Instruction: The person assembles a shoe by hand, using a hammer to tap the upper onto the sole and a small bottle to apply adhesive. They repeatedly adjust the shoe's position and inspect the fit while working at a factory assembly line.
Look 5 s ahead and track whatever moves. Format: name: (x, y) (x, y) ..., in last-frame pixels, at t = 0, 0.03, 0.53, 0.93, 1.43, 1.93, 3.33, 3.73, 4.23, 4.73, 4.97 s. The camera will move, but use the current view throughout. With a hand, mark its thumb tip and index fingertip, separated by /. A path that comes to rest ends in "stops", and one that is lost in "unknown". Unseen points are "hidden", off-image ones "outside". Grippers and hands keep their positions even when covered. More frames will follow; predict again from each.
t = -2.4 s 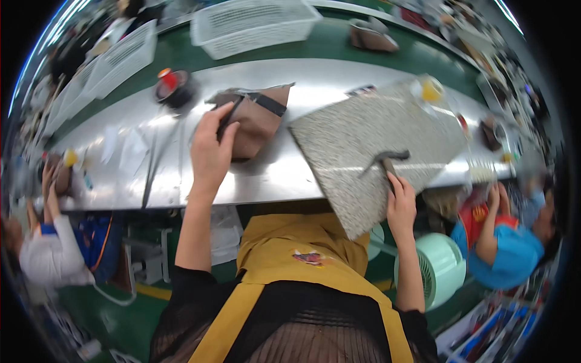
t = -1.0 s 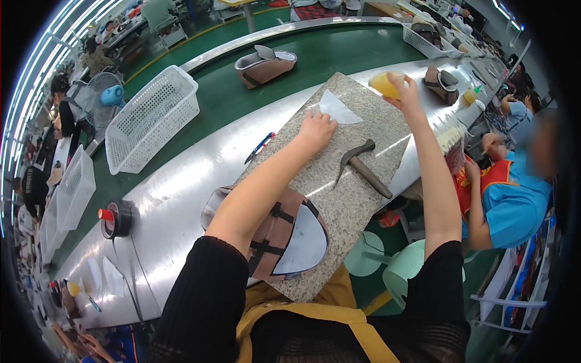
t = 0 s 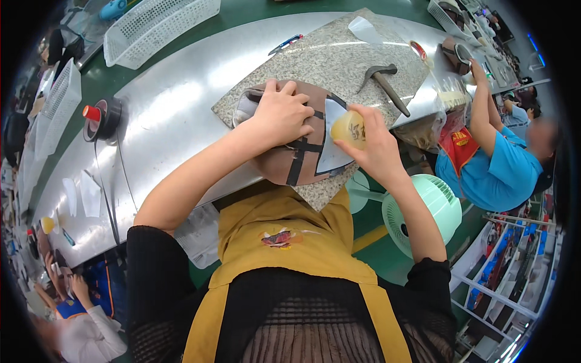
yellow glue bottle: (350, 130) (346, 125) (336, 104) (323, 159) (329, 160) (337, 112) (343, 107) (351, 98) (354, 146) (352, 158) (352, 135)
right hand: (340, 141)/(353, 105) (338, 136)/(351, 100) (334, 113)/(341, 81) (330, 165)/(336, 127) (339, 164)/(342, 127) (340, 121)/(344, 86) (341, 120)/(345, 85) (346, 112)/(350, 74) (354, 148)/(357, 108) (350, 163)/(354, 125) (344, 148)/(351, 111)

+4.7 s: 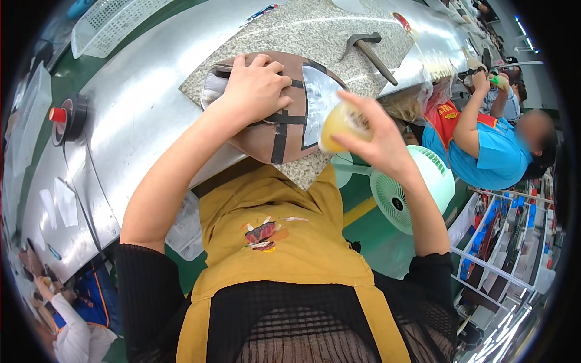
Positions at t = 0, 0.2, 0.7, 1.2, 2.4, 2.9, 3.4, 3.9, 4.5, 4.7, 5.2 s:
brown shoe upper with black straps: (280, 109) (279, 110) (280, 109) hidden (254, 92) (256, 134) (260, 132) (288, 129) (283, 139) (303, 187) (321, 234)
yellow glue bottle: (344, 126) (341, 101) (335, 39) outside outside outside outside outside hidden hidden hidden
right hand: (338, 134)/(341, 92) (330, 118)/(336, 78) (324, 49)/(336, 16) outside (386, 122)/(383, 107) (264, 161)/(276, 138) (324, 110)/(325, 111) (360, 116)/(368, 101) (357, 122)/(354, 113) (426, 141)/(412, 127) (345, 219)/(343, 208)

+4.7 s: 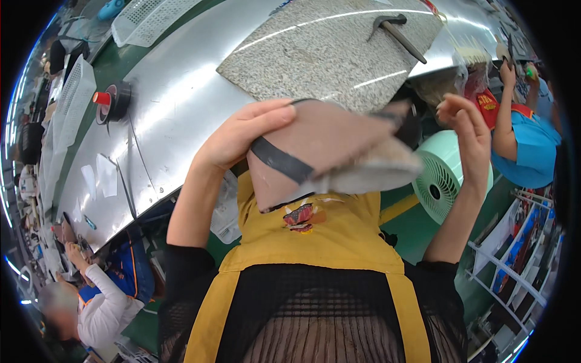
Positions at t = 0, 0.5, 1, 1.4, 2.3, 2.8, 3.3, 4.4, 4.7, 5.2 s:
brown shoe upper with black straps: (327, 152) (349, 207) (338, 198) (352, 189) (346, 163) stops
cobbler's hammer: (395, 33) (395, 33) (395, 33) (395, 33) (395, 33) (395, 33) (395, 33) (397, 140) (395, 142) (403, 137)
left hand: (290, 108)/(305, 118) (341, 194)/(331, 186) (331, 187)/(330, 178) (343, 176)/(345, 168) (333, 137)/(331, 134) (349, 133)/(348, 129) (346, 143)/(349, 138) (342, 147)/(351, 136) (342, 146)/(355, 136) (343, 142)/(346, 137)
right hand: (453, 111)/(439, 97) (374, 192)/(372, 181) (365, 187)/(369, 170) (373, 169)/(374, 163) (362, 129)/(365, 128) (367, 131)/(369, 128) (365, 136)/(365, 130) (392, 145)/(386, 127) stops

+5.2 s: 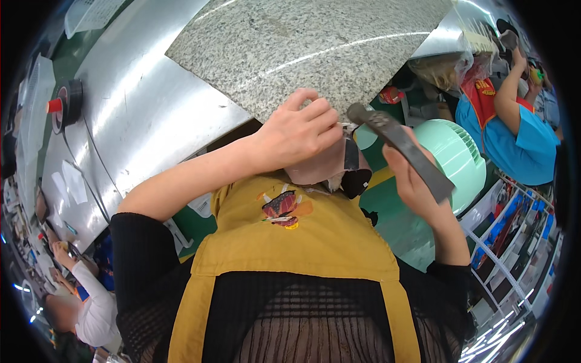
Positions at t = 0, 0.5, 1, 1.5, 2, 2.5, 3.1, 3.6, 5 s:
cobbler's hammer: (398, 145) (385, 148) (398, 141) (372, 153) (374, 146) (362, 155) (376, 143) (369, 151) (363, 147)
left hand: (323, 136)/(327, 130) (315, 135)/(329, 128) (317, 135)/(329, 128) (308, 139)/(323, 131) (304, 137)/(317, 131) (305, 140)/(317, 132) (299, 142)/(313, 134) (291, 144)/(307, 136) (284, 147)/(294, 140)
right hand: (382, 152)/(376, 128) (376, 152)/(371, 133) (376, 153)/(368, 126) (368, 155)/(360, 135) (366, 153)/(358, 132) (358, 155)/(350, 137) (359, 157)/(349, 131) (356, 161)/(343, 130) (345, 162)/(332, 134)

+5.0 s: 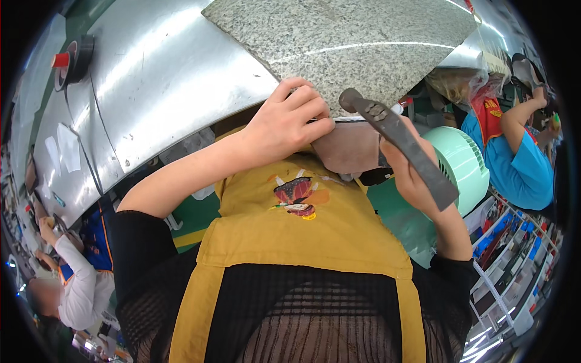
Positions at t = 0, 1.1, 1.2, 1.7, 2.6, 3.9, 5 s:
brown shoe upper with black straps: (350, 147) (353, 150) (356, 154) (372, 169) (365, 144) (366, 145) (353, 148)
cobbler's hammer: (399, 138) (387, 64) (384, 55) (394, 61) (385, 56) (420, 134) (397, 136)
left hand: (313, 130)/(326, 123) (318, 121)/(319, 116) (321, 127)/(324, 122) (345, 147)/(349, 140) (352, 116)/(358, 112) (343, 131)/(353, 121) (336, 124)/(348, 118)
right hand: (379, 150)/(370, 122) (391, 76)/(391, 59) (388, 72)/(391, 52) (375, 155)/(376, 141) (394, 86)/(402, 70) (405, 141)/(402, 122) (401, 140)/(394, 125)

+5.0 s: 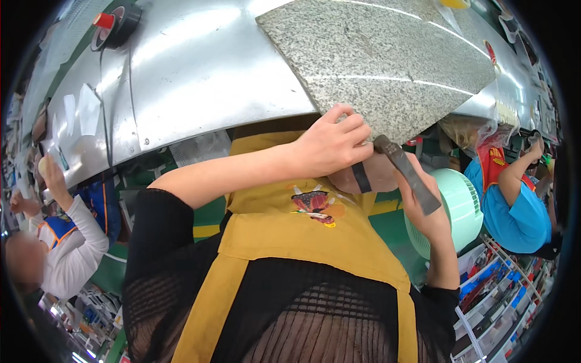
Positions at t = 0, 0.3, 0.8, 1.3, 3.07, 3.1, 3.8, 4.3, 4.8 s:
brown shoe upper with black straps: (365, 174) (367, 179) (365, 175) (367, 171) (352, 170) stops
left hand: (353, 150)/(365, 147) (360, 152)/(359, 150) (362, 146)/(358, 145) (343, 150)/(362, 146) (289, 165)/(294, 155) (269, 177)/(270, 171) (221, 230)/(230, 226) (226, 249)/(235, 245) (189, 224)/(196, 224)
right hand: (408, 175)/(404, 160) (404, 176)/(399, 164) (405, 171)/(401, 161) (405, 176)/(401, 161) (392, 178)/(386, 158) (392, 178)/(386, 158) (389, 173)/(385, 158) (389, 171)/(386, 163) (390, 171)/(386, 167)

